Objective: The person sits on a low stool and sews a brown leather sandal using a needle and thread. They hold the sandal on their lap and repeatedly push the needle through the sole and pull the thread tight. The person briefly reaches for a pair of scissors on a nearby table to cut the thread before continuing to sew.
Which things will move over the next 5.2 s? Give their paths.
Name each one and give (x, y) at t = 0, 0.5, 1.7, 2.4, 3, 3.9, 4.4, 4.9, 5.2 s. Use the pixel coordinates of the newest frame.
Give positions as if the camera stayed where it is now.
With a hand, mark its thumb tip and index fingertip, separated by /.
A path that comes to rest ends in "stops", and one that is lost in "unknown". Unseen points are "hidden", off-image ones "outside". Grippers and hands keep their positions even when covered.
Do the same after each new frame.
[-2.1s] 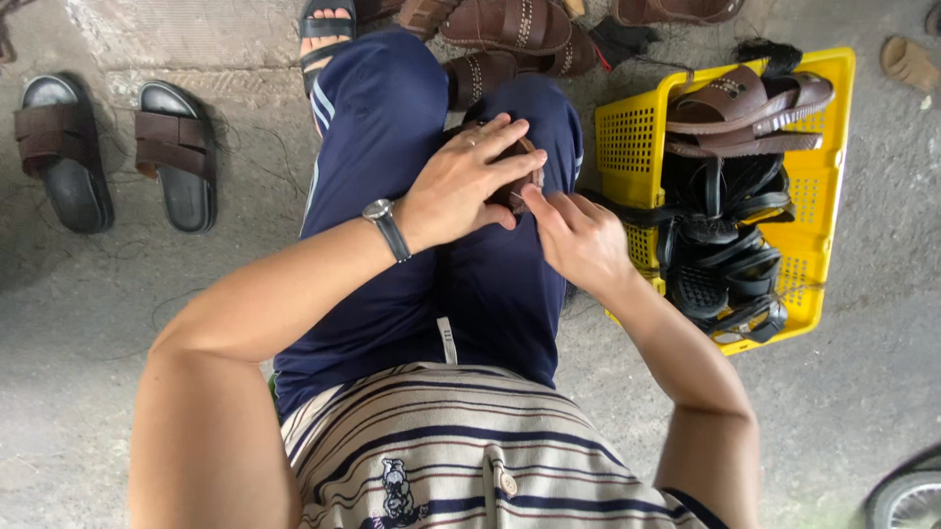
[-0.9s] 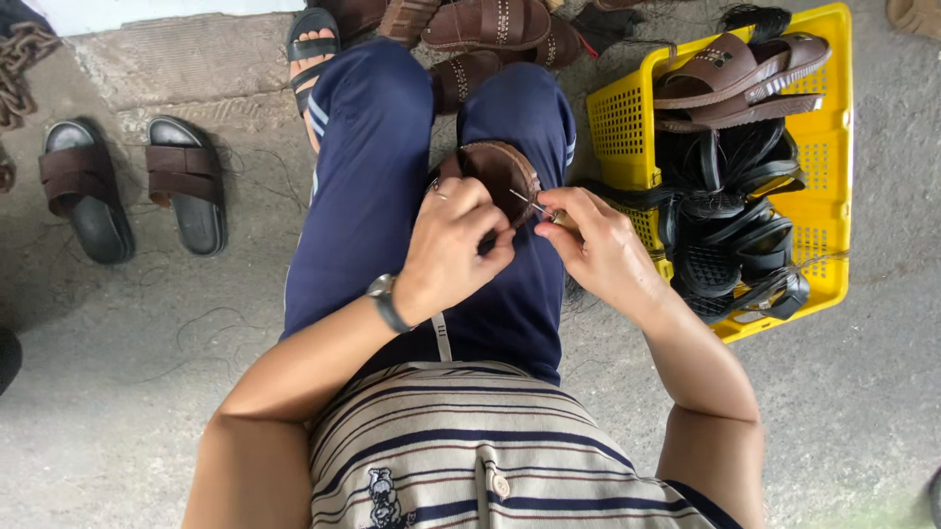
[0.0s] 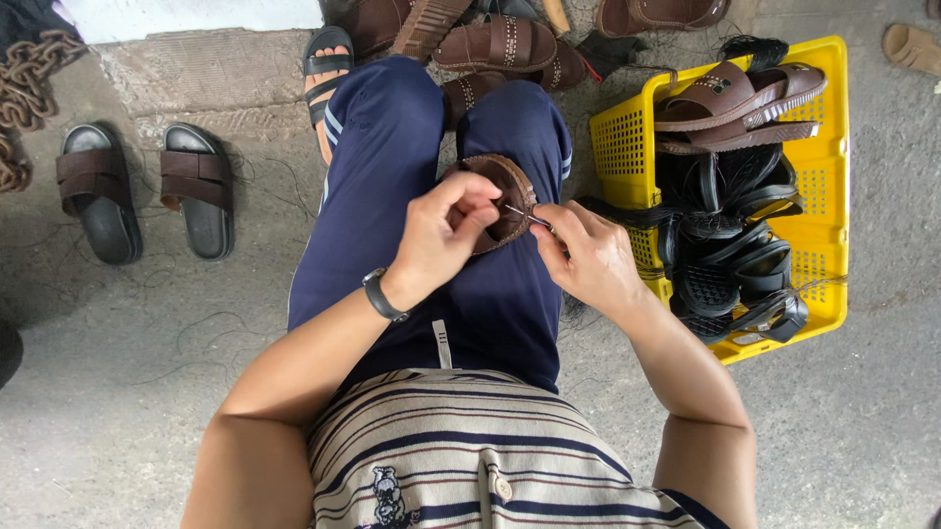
brown leather sandal with studded strap: (491, 203) (486, 199) (486, 199) (496, 190) (480, 187) (496, 179) (488, 184) stops
thin dark sewing thread: (503, 204) (484, 200) (505, 232) hidden hidden hidden hidden (512, 212) (512, 217)
left hand: (498, 210)/(498, 191) (451, 188)/(471, 175) (483, 276)/(489, 279) (511, 235)/(500, 194) (544, 223)/(543, 217) (524, 218)/(529, 178) (491, 220)/(482, 228) (503, 208)/(513, 209) (505, 231)/(518, 195)
right hand: (538, 226)/(533, 211) (537, 226)/(537, 212) (540, 228)/(540, 215) (531, 226)/(536, 207) (701, 245)/(684, 212) (569, 224)/(542, 210) (537, 227)/(539, 217) stops

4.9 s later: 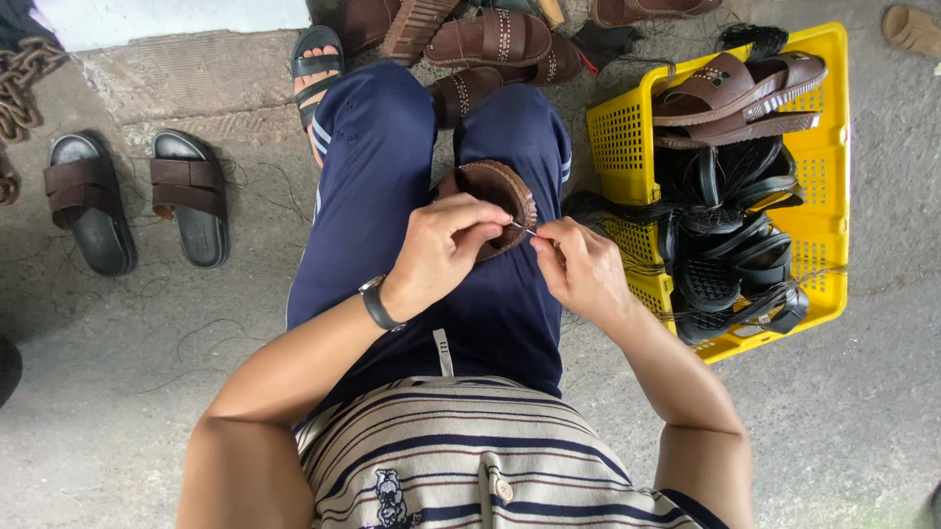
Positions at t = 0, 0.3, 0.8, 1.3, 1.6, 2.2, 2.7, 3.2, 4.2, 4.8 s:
brown leather sandal with studded strap: (485, 203) (491, 203) (482, 206) (473, 206) (487, 213) (440, 256) (430, 214) (435, 183) (422, 173) (430, 182)
wooden-handled sewing awl: (538, 234) (538, 232) (536, 247) (534, 263) (533, 272) (513, 246) (478, 142) (466, 105) (474, 134) (471, 129)
thin dark sewing thread: (512, 225) (512, 229) (581, 233) hidden hidden hidden hidden hidden hidden (417, 110)
left hand: (502, 220)/(513, 222) (505, 243)/(517, 208) (528, 258)/(538, 212) (532, 238)/(538, 236) (504, 226)/(508, 236) (426, 149)/(429, 150) (462, 170)/(429, 53) (452, 148)/(443, 67) (425, 126)/(422, 65) (399, 112)/(409, 109)
right hand: (538, 239)/(538, 231) (541, 244)/(538, 227) (648, 269)/(624, 238) (586, 270)/(595, 233) (497, 264)/(502, 240) (490, 173)/(471, 126) (453, 141)/(444, 93) (480, 111)/(455, 94) (466, 160)/(463, 111) (460, 138)/(450, 110)

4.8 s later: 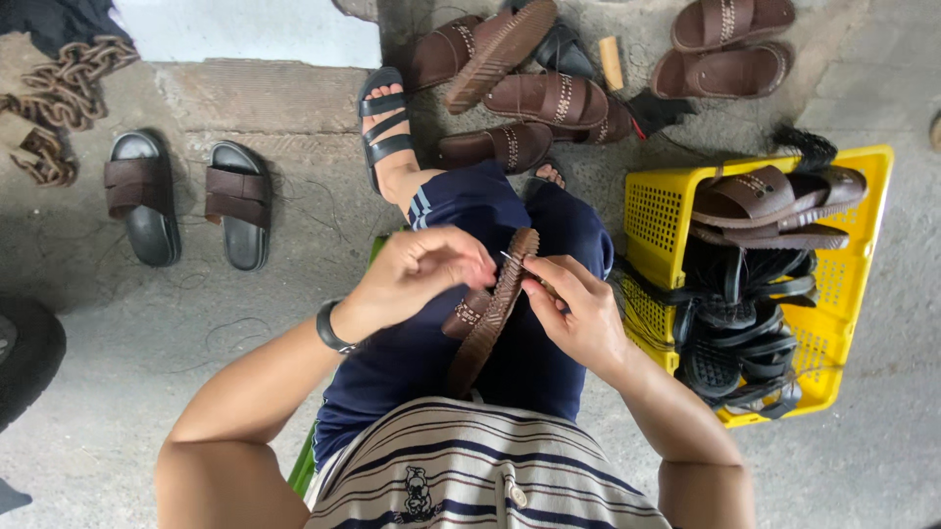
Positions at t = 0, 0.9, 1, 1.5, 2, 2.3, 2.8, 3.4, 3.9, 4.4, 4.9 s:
brown leather sandal with studded strap: (490, 313) (490, 313) (490, 313) (492, 313) (492, 313) (487, 315) (485, 308) (504, 319) (515, 300) (532, 310) (522, 318)
wooden-handled sewing awl: (538, 281) (521, 271) (523, 273) (544, 279) (562, 284) (550, 278) (566, 293) (585, 311) (605, 329) (625, 346) (642, 261)
thin dark sewing thread: (497, 270) (502, 265) hidden hidden hidden hidden (570, 292) (558, 304) (577, 316) hidden hidden
left hand: (481, 268)/(490, 269) (490, 271)/(495, 274) (494, 276)/(504, 281) (529, 280)/(539, 266) (531, 280)/(539, 223) (522, 278)/(535, 231) (524, 282)/(523, 233) (559, 322)/(558, 264) (568, 330)/(561, 308) (570, 419)/(589, 393) (359, 20)/(370, 22)
right hand: (527, 284)/(523, 262) (524, 285)/(518, 262) (533, 287)/(521, 264) (554, 293)/(533, 268) (559, 296)/(563, 256) (552, 270)/(521, 272) (625, 309)/(640, 292) (561, 309)/(558, 295) (609, 336)/(586, 324) (594, 355)/(589, 326) (613, 248)/(602, 236)

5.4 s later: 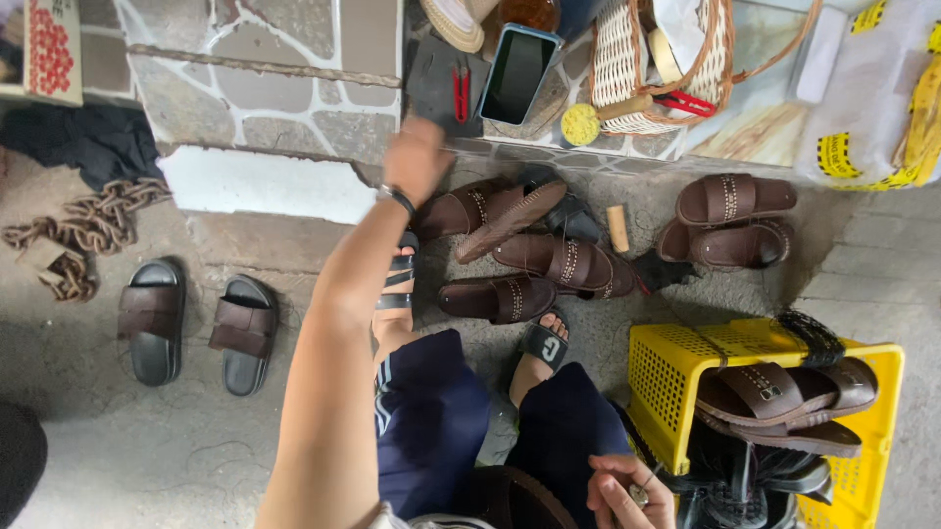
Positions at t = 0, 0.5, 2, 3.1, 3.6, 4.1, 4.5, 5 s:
wooden-handled sewing awl: (638, 494) (645, 502) (555, 466) (579, 454) (582, 440) (659, 445) (616, 509) (592, 477)
smartphone in blue case: (518, 75) (518, 75) (518, 75) (602, 231) (676, 94) stops
left hand: (450, 156)/(433, 130) (511, 146)/(517, 142) (403, 216)/(390, 211) (580, 209)/(563, 194) (667, 132)/(639, 136) (596, 291)/(627, 310) (540, 503)/(559, 506) (449, 306)/(449, 298)
right hand: (601, 473)/(590, 462) (610, 482)/(598, 470) (519, 461)/(507, 439) (548, 452)/(536, 444) (550, 437)/(539, 430) (640, 429)/(619, 406) (613, 486)/(597, 468) (596, 444)/(590, 416)

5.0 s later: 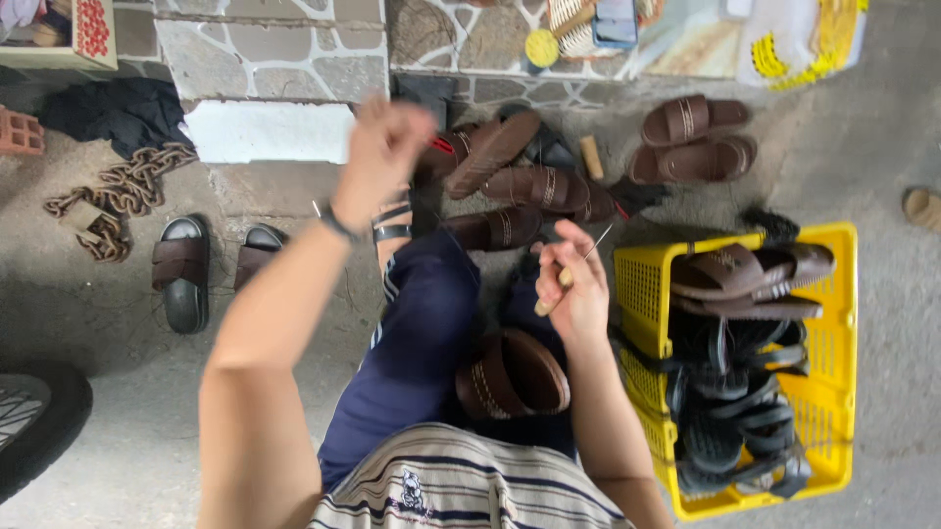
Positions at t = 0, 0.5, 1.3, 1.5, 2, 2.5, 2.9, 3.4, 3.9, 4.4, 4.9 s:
wooden-handled sewing awl: (565, 278) (531, 243) (545, 249) (546, 250) (541, 248) (547, 248) (540, 249) (541, 248) (557, 276) (587, 416) (643, 445)
thin dark sewing thread: hidden hidden hidden (439, 21) (439, 21) (449, 12) (443, 46) (445, 17) (473, 156) (516, 378) (551, 404)
left hand: (436, 123)/(437, 126) outside (493, 11)/(483, 10) (479, 96)/(478, 98) outside outside (422, 67)/(416, 67) outside outside/(408, 2) (497, 386)/(492, 387) (507, 404)/(505, 410)
right hand: (564, 248)/(558, 231) (511, 239)/(500, 237) (522, 248)/(510, 246) (523, 249)/(511, 246) (519, 247)/(506, 246) (524, 249)/(511, 246) (518, 250)/(505, 248) (519, 247)/(507, 244) (532, 275)/(524, 270) (544, 405)/(544, 394) (598, 421)/(595, 414)

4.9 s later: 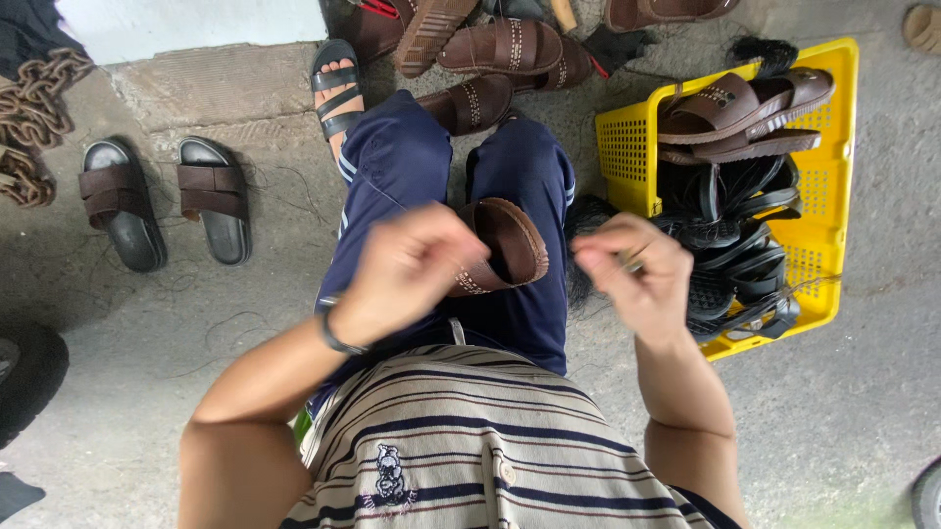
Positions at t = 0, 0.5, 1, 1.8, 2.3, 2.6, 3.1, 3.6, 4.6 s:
brown leather sandal with studded strap: (494, 247) (505, 243) (473, 239) (470, 241) (464, 250) (465, 252) (464, 259) stops
wooden-handled sewing awl: (629, 263) (593, 223) (538, 240) (523, 271) (514, 290) (517, 292) (514, 296) (514, 294) hidden
thin dark sewing thread: (529, 253) (408, 274) (503, 291) (495, 285) (491, 282) (493, 279) (492, 282) (493, 272) (579, 260)
left hand: (475, 245)/(473, 250) (374, 251)/(366, 266) (490, 305)/(487, 302) (510, 298)/(504, 272) (501, 298)/(497, 274) (484, 292)/(482, 281) (470, 291)/(481, 287) (476, 282)/(478, 261) (475, 303)/(480, 293)
right hand: (579, 249)/(574, 242) (562, 235)/(553, 211) (509, 259)/(510, 224) (558, 297)/(530, 286) (527, 296)/(517, 280) (523, 300)/(519, 285) (520, 307)/(517, 293) (519, 305)/(515, 291) (663, 259)/(652, 259)

